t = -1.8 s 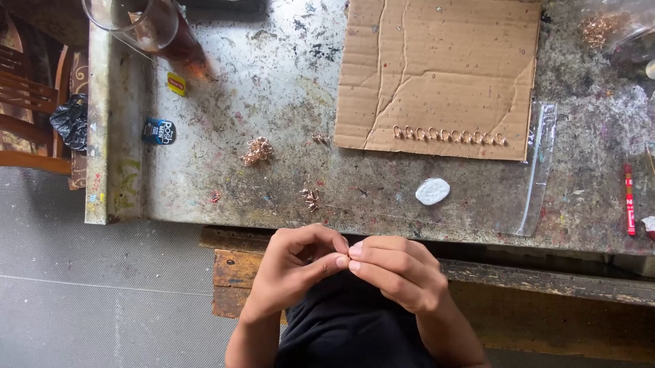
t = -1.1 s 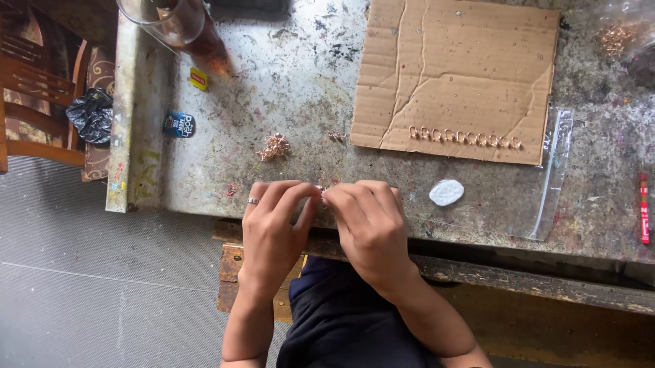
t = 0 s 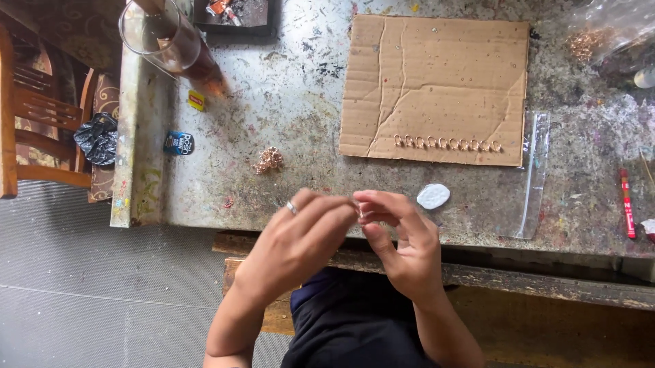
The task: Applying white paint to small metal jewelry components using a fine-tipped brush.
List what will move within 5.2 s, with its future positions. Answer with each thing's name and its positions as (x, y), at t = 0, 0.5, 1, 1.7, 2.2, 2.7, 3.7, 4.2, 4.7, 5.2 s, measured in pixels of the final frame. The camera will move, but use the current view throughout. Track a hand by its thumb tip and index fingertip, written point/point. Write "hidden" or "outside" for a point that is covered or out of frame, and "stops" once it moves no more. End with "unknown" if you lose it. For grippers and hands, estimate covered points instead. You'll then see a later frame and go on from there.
red fine-tipped brush: (626, 203) (626, 203) (626, 203) (626, 203) (626, 203) (626, 203) (626, 203) (633, 177) outside outside
small rose-gold earring piece: (358, 210) (361, 237) (362, 240) (366, 250) (343, 246) (311, 199) hidden hidden hidden hidden
left hand: (345, 218)/(353, 210) (343, 234)/(356, 236) (356, 248)/(352, 240) (363, 252)/(359, 249) (342, 251)/(337, 248) (307, 199)/(308, 195) (325, 210)/(320, 210) (321, 218)/(318, 221) (326, 216)/(324, 222) (320, 217)/(321, 221)
right hand: (366, 226)/(365, 200) (361, 246)/(369, 240) (368, 245)/(376, 236) (370, 250)/(370, 249) (366, 235)/(367, 228) (316, 194)/(315, 192) (531, 260)/(528, 258) (637, 184)/(645, 188) outside outside

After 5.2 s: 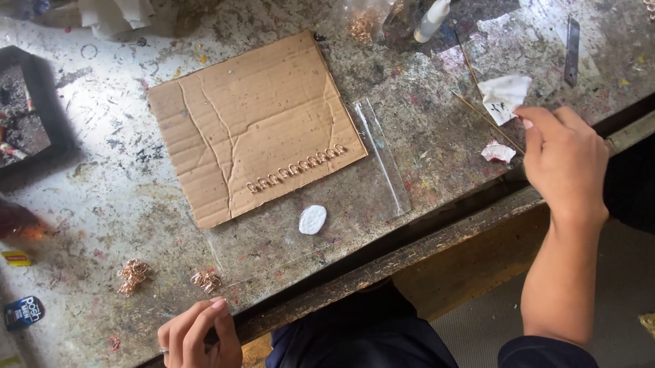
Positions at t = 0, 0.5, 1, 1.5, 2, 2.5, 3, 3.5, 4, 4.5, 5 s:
red fine-tipped brush: (522, 119) (555, 174) (350, 262) (343, 241) (339, 238) (337, 239) (335, 240) (342, 263) (284, 308) (281, 304) (279, 304)
small rose-gold earring piece: hidden hidden (283, 306) (273, 306) (270, 306) (270, 301) stops
left hand: (218, 301)/(220, 305) (222, 314)/(227, 324) (276, 312)/(276, 311) (268, 308)/(263, 311) (267, 306)/(261, 309) (263, 302)/(261, 303) (261, 300)/(260, 300) stops
right hand: (534, 128)/(518, 112) (576, 154)/(556, 141) (343, 249)/(352, 244) (335, 225)/(343, 231) (334, 223)/(342, 229) (333, 225)/(343, 231) (331, 226)/(340, 231) (343, 254)/(358, 249) (282, 303)/(290, 300) (279, 300)/(287, 299) (278, 299)/(288, 297)

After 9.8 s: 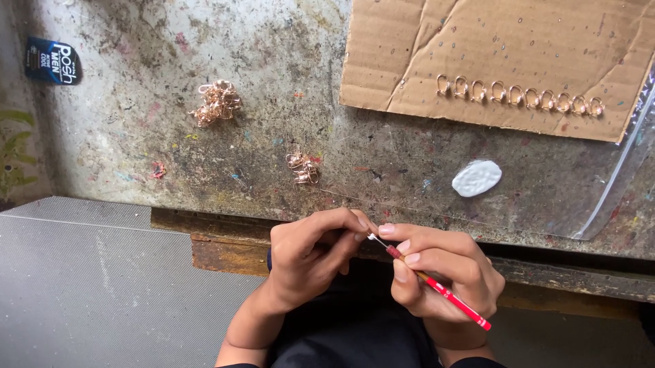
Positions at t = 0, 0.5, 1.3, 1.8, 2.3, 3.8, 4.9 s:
red fine-tipped brush: (433, 283) (433, 282) (542, 242) (536, 241) (517, 284) (438, 273) (436, 279)
right hand: (399, 257)/(413, 262) (398, 257)/(412, 261) (518, 197)/(525, 213) (509, 199)/(516, 214) (474, 256)/(483, 256) (397, 244)/(409, 249) (398, 250)/(410, 256)

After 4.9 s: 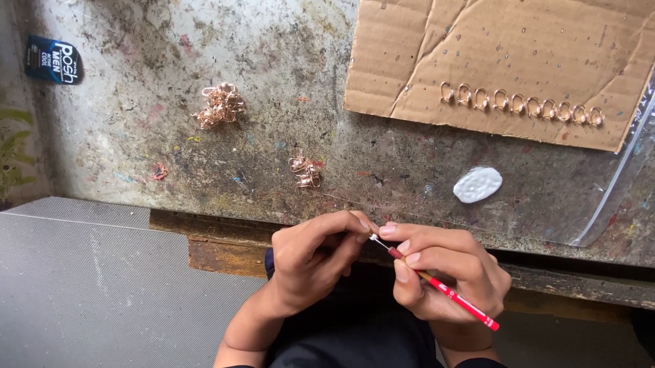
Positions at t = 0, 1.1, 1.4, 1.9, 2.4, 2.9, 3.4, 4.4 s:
red fine-tipped brush: (438, 285) (435, 286) (435, 286) (436, 287) (438, 287) (439, 284) (435, 281) (548, 251)
right hand: (400, 256)/(412, 261) (398, 254)/(410, 259) (399, 256)/(412, 259) (398, 256)/(410, 262) (399, 256)/(413, 261) (400, 256)/(414, 258) (398, 254)/(408, 257) (518, 218)/(525, 226)

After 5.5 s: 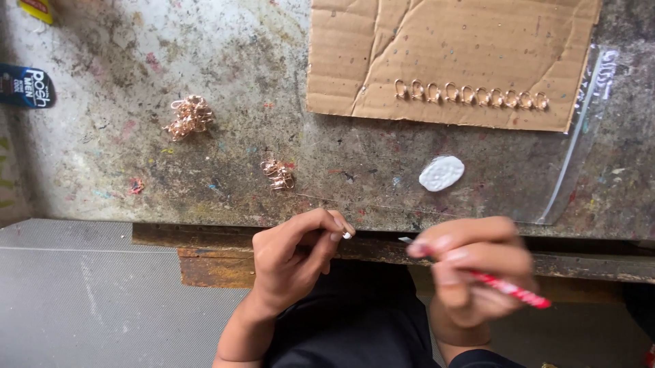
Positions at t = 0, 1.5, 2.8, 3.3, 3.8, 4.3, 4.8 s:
red fine-tipped brush: (479, 275) (412, 268) (412, 279) (499, 232) (492, 227) (481, 268) (402, 272)
right hand: (443, 267)/(451, 260) (372, 247)/(384, 249) (376, 263)/(387, 258) (460, 196)/(468, 204) (453, 192)/(461, 201) (438, 254)/(448, 245) (362, 249)/(376, 253)

